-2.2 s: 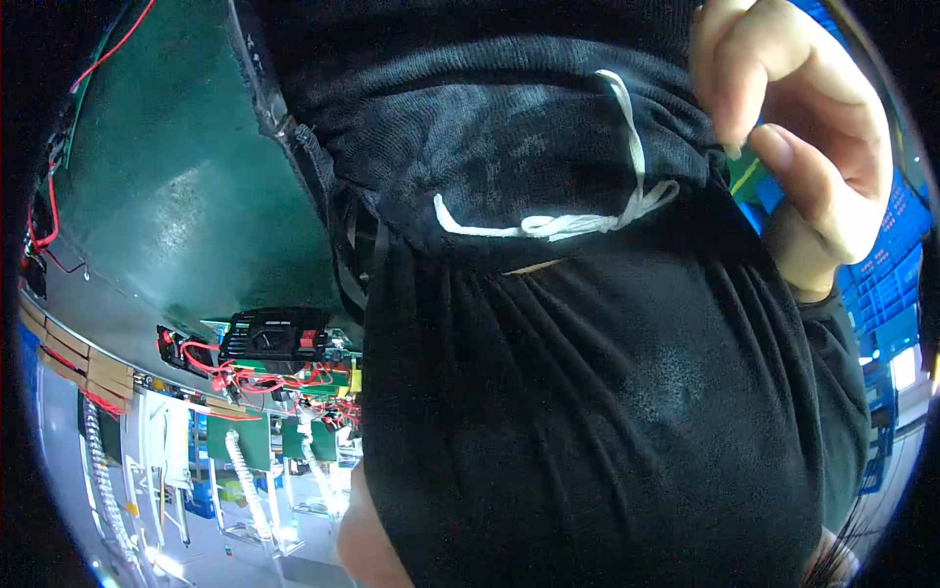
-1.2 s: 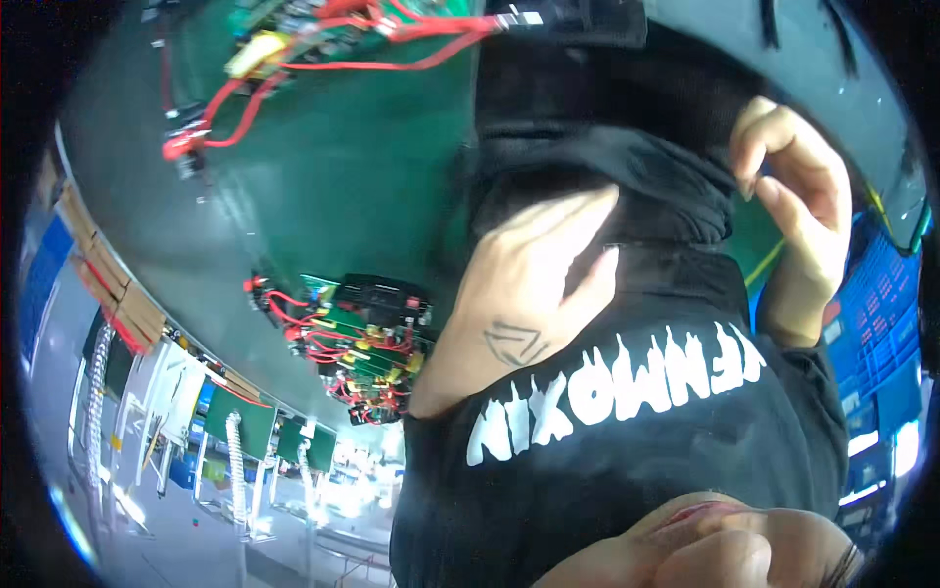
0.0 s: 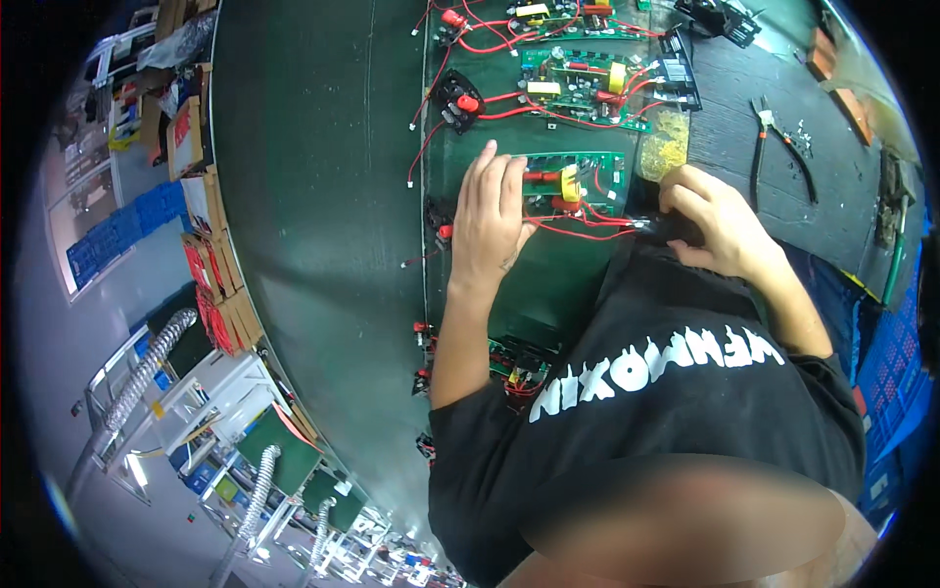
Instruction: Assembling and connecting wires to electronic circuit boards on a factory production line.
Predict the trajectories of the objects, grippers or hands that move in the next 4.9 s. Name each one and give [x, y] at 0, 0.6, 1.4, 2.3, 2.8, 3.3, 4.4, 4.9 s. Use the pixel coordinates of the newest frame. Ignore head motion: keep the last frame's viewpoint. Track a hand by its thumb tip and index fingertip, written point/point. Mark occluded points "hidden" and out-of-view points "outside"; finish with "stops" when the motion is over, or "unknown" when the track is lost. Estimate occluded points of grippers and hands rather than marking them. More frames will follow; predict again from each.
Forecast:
green circuit board with red wires and attached black panel: [561, 187] [546, 73] [576, 89] [591, 91] [599, 85] [590, 89] [582, 7] [576, 27]
green circuit board with red wires and yellow transformer: [582, 88] [582, 88] [582, 88] [582, 88] [570, 15] outside [462, 263] [555, 153]
left hand: [527, 219]/[522, 158] [488, 101]/[505, 26] [548, 141]/[531, 62] [545, 41]/outside [545, 40]/[547, 2] [488, 0]/outside [453, 311]/[408, 264] [536, 182]/[539, 137]
right hand: [685, 246]/[675, 209] [712, 153]/[714, 76] [705, 155]/[692, 95] [703, 184]/[697, 145] [714, 188]/[712, 153] [728, 169]/[724, 136] [544, 29]/[500, 4] [659, 47]/outside

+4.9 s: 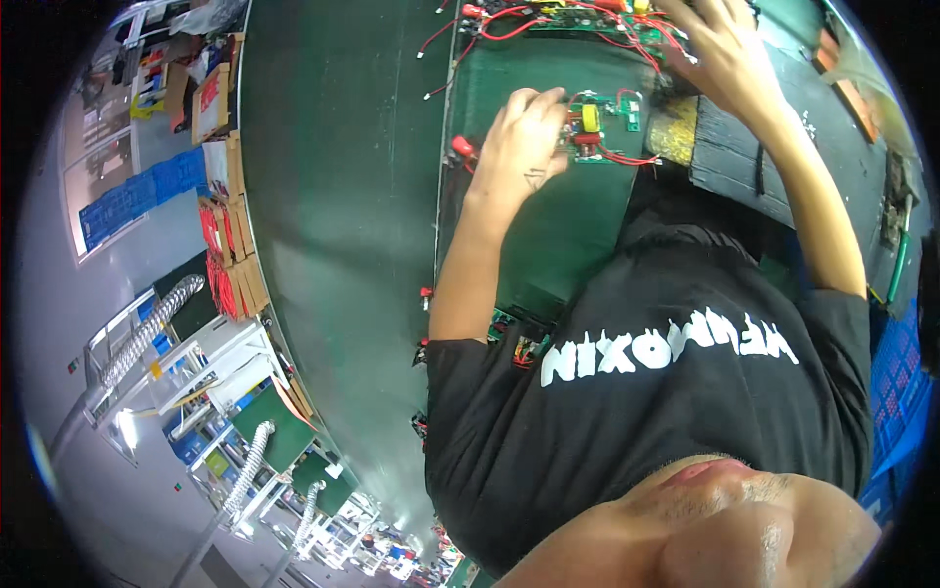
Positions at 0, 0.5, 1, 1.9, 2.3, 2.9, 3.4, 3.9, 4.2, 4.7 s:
black plastic socket panel: hidden hidden hidden hidden [777, 145] [715, 139] [706, 151] [704, 151] [699, 149] [676, 145]
left hand: [558, 155]/[564, 112] [571, 171]/[567, 144] [603, 212]/[589, 195] [629, 163]/[629, 151] [577, 165]/[575, 159] [616, 157]/[611, 152] [640, 172]/[644, 162] [645, 171]/[650, 163] [649, 169]/[649, 158] [643, 162]/[640, 152]
right hand: [677, 35]/outside [812, 131]/[809, 107] unknown

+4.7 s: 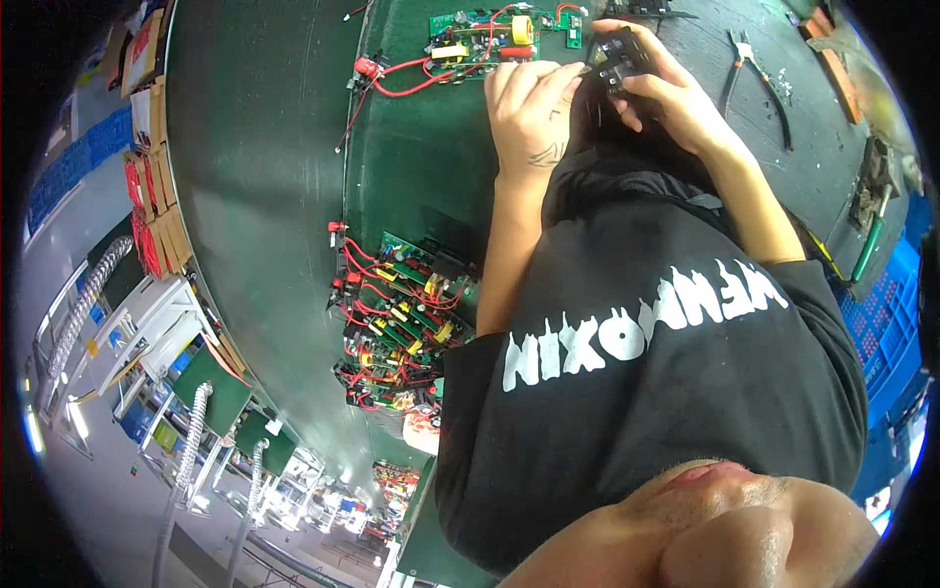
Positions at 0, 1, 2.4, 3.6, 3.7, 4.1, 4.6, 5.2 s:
black plastic socket panel: [623, 65] [669, 66] [637, 69] [624, 63] [624, 62] [640, 49] [630, 63] [619, 76]
left hand: [581, 81]/[578, 68] [585, 77]/[580, 69] [591, 79]/[587, 69] [597, 77]/[590, 71] [598, 75]/[591, 68] [600, 98]/[587, 85] [607, 85]/[598, 76] [593, 85]/[580, 76]
right hand: [626, 82]/[595, 27] [674, 70]/[674, 40] [619, 84]/[640, 71] [614, 81]/[634, 70] [615, 80]/[634, 68] [629, 75]/[642, 57] [641, 102]/[644, 58] [617, 94]/[613, 58]

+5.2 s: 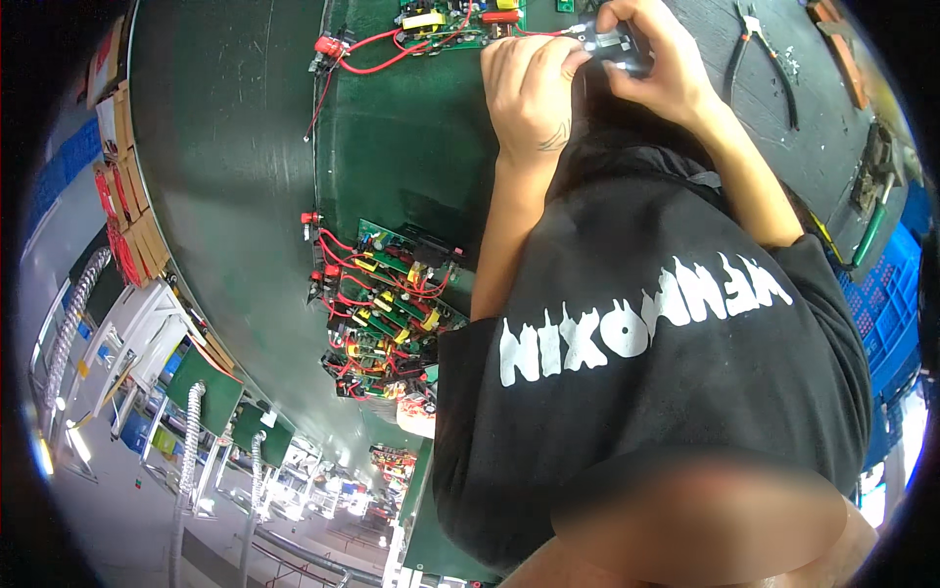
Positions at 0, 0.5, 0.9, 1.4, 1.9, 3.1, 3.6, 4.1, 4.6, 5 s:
black plastic socket panel: [617, 44] [622, 39] [617, 39] [615, 38] [611, 40] [620, 27] [629, 26] stops
left hand: [588, 53]/[573, 44] [592, 54]/[577, 45] [590, 51]/[578, 42] [582, 49]/[568, 38] [578, 48]/[565, 40] [347, 80]/[313, 103] [413, 67]/[392, 60] [409, 48]/[394, 27] [431, 139]/[435, 112] [537, 61]/[534, 37]
right hand: [614, 64]/[610, 25] [616, 59]/[618, 26] [617, 58]/[617, 25] [611, 59]/[615, 22] [606, 60]/[611, 25] [623, 50]/[618, 18] [625, 44]/[622, 15] stops

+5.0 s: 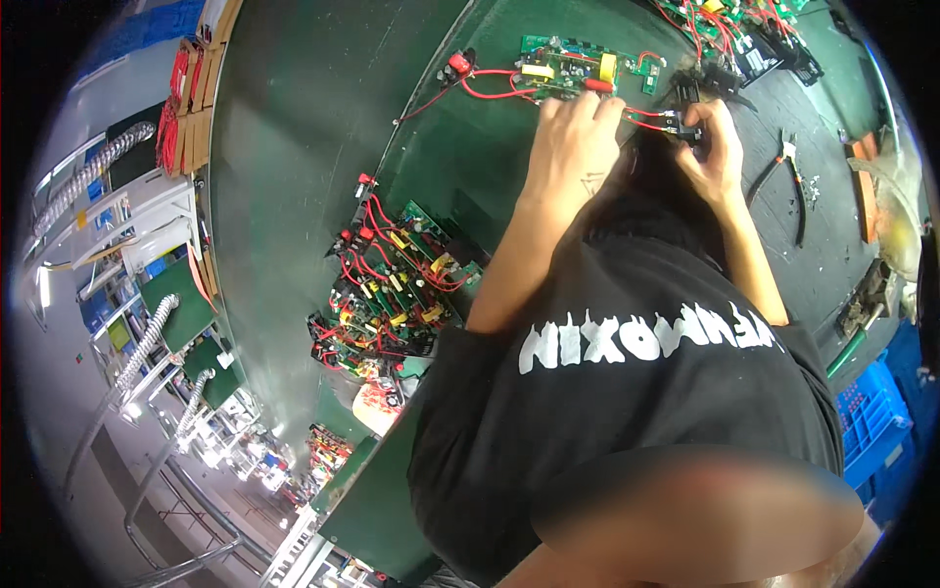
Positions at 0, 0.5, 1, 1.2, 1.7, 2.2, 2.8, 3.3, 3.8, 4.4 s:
black plastic socket panel: [690, 121] [695, 122] [681, 109] [674, 120] [662, 124] [661, 128] [653, 131] stops
left hand: [611, 128]/[615, 109] [585, 172]/[585, 165] [639, 156]/[633, 152] [648, 151]/[640, 140] [638, 145]/[630, 138] [632, 141]/[631, 137] [630, 140]/[626, 136] stops
right hand: [687, 140]/[690, 118] [689, 140]/[694, 118] [677, 132]/[681, 96] [674, 142]/[676, 96] [664, 156]/[666, 106] [659, 158]/[663, 118] [648, 161]/[658, 119] [649, 163]/[658, 121] [645, 161]/[656, 124] [639, 158]/[659, 153]

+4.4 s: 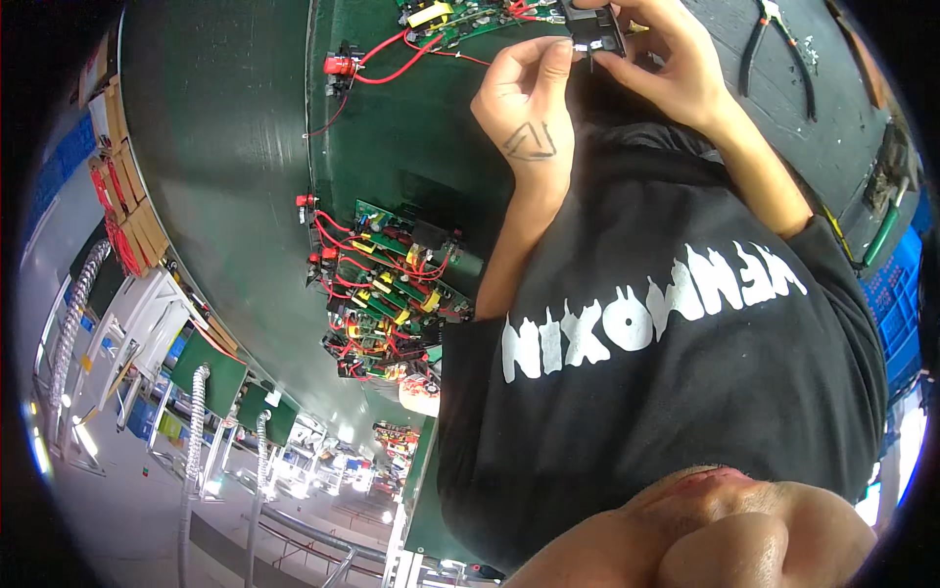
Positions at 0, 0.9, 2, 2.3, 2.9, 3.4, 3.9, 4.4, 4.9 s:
left hand: [562, 42]/[558, 39] [568, 48]/[562, 44] [588, 63]/[572, 54] [589, 67]/[574, 57] [541, 89]/[514, 30] [545, 115]/[539, 85] [577, 83]/[573, 69] [582, 60]/[576, 40] [575, 56]/[572, 39]
right hand: [589, 57]/[612, 45] [591, 70]/[600, 34] [592, 84]/[584, 26] [594, 91]/[583, 35] [600, 53]/[596, 3] [609, 50]/[601, 8] [623, 54]/[606, 6] [625, 54]/[619, 15] [616, 56]/[608, 16]

